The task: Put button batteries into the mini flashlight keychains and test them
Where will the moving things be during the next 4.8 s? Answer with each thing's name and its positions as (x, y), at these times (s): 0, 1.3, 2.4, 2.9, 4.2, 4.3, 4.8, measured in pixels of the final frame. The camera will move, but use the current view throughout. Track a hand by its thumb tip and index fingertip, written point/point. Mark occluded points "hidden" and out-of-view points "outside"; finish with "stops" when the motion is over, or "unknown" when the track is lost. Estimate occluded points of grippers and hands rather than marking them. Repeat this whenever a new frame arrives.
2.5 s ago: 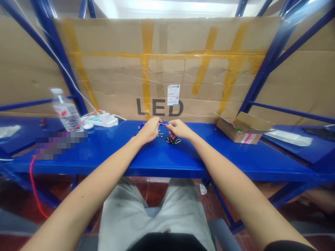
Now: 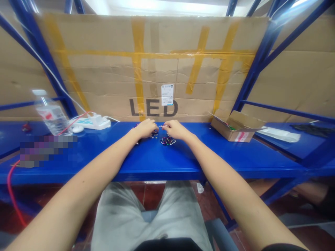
left hand: (152, 131)/(157, 133) (152, 129)/(155, 130) (154, 131)/(150, 132) (153, 130)/(150, 132) (151, 132)/(151, 133) (151, 132)/(151, 133) (156, 129)/(157, 130)

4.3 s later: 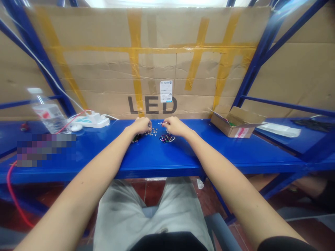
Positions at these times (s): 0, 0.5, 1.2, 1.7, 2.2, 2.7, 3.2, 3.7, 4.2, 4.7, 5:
purple mini flashlight: hidden hidden hidden (154, 122) (152, 121) (150, 117) (153, 118) (148, 118) (158, 124) (147, 115) (118, 135)
left hand: (150, 129)/(150, 131) (155, 127)/(156, 128) (154, 126)/(154, 124) (155, 121)/(158, 121) (161, 125)/(159, 123) (158, 118)/(156, 119) (160, 119)/(159, 119) (155, 122)/(154, 121) (163, 128)/(162, 129) (147, 118)/(151, 116) (126, 132)/(125, 130)
right hand: (163, 124)/(164, 129) (163, 123)/(167, 128) (164, 123)/(167, 128) (162, 124)/(164, 130) (161, 123)/(162, 127) (162, 117)/(163, 117) (161, 121)/(162, 122) (169, 125)/(170, 123) (170, 136)/(171, 134) (173, 120)/(175, 123) (172, 122)/(174, 125)

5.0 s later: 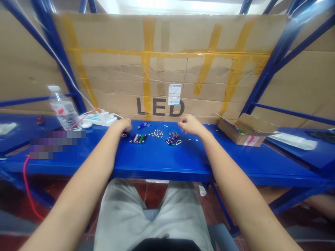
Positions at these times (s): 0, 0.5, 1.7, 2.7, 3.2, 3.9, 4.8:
dark purple mini flashlight: (141, 126) (141, 126) (143, 124) (165, 126) (154, 122) hidden (160, 125)
left hand: (133, 132)/(132, 130) (134, 133)/(134, 134) (146, 126)/(143, 126) (164, 124)/(162, 130) (159, 122)/(161, 122) (150, 130)/(153, 131) (164, 127)/(166, 127)
right hand: (179, 125)/(181, 129) (178, 125)/(180, 129) (176, 127)/(177, 130) (171, 126)/(170, 131) (171, 122)/(172, 129) stops

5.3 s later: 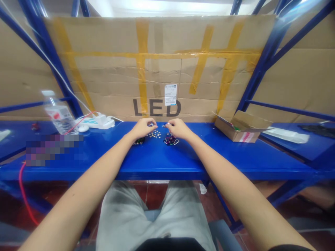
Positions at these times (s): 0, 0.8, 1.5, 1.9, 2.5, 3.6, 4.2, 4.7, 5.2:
dark purple mini flashlight: (151, 125) (153, 120) (157, 123) (154, 121) (151, 122) (140, 117) (132, 130) (125, 140) hidden
left hand: (157, 127)/(156, 127) (163, 122)/(159, 122) (165, 125)/(164, 125) (161, 123)/(159, 122) (157, 125)/(156, 124) (141, 119)/(142, 116) unknown
right hand: (167, 125)/(171, 131) (164, 120)/(167, 119) (165, 124)/(167, 125) (165, 129)/(167, 128) (173, 139)/(174, 137) (179, 128)/(178, 129) (176, 129)/(177, 132) (176, 128)/(176, 130) (173, 125)/(174, 129)

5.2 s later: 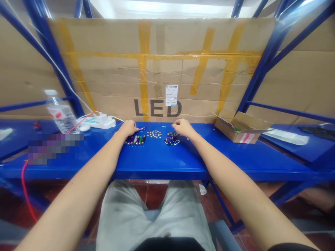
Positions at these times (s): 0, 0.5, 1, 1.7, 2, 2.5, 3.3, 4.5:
blue-violet mini flashlight: (139, 130) (140, 119) (162, 123) (162, 126) (164, 128) (164, 127) (158, 126) (148, 131)
left hand: (138, 129)/(136, 131) (141, 120)/(142, 120) (160, 123)/(162, 123) (161, 126)/(161, 127) (162, 128)/(162, 131) (163, 127)/(161, 133) (161, 123)/(158, 127) (145, 131)/(150, 131)
right hand: (174, 126)/(174, 130) (171, 125)/(170, 127) (163, 126)/(165, 128) (163, 127)/(166, 130) (163, 129)/(167, 131) (166, 128)/(168, 131) (168, 119)/(166, 122) (166, 123)/(167, 128)

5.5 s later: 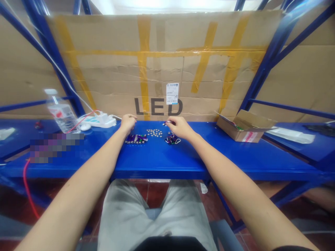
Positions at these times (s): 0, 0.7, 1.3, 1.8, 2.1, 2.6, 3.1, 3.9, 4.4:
blue mini flashlight: hidden hidden (124, 136) (148, 129) (165, 124) (164, 124) (163, 122) (161, 123) (154, 123)
left hand: (136, 121)/(138, 119) (147, 137)/(149, 134) (131, 134)/(129, 134) unknown
right hand: (167, 123)/(168, 127) (166, 124)/(167, 128) (166, 125)/(168, 129) (166, 125)/(167, 128) (163, 124)/(168, 122) (163, 122)/(167, 120) (165, 120)/(168, 119) (167, 128)/(166, 129) (173, 123)/(172, 123)

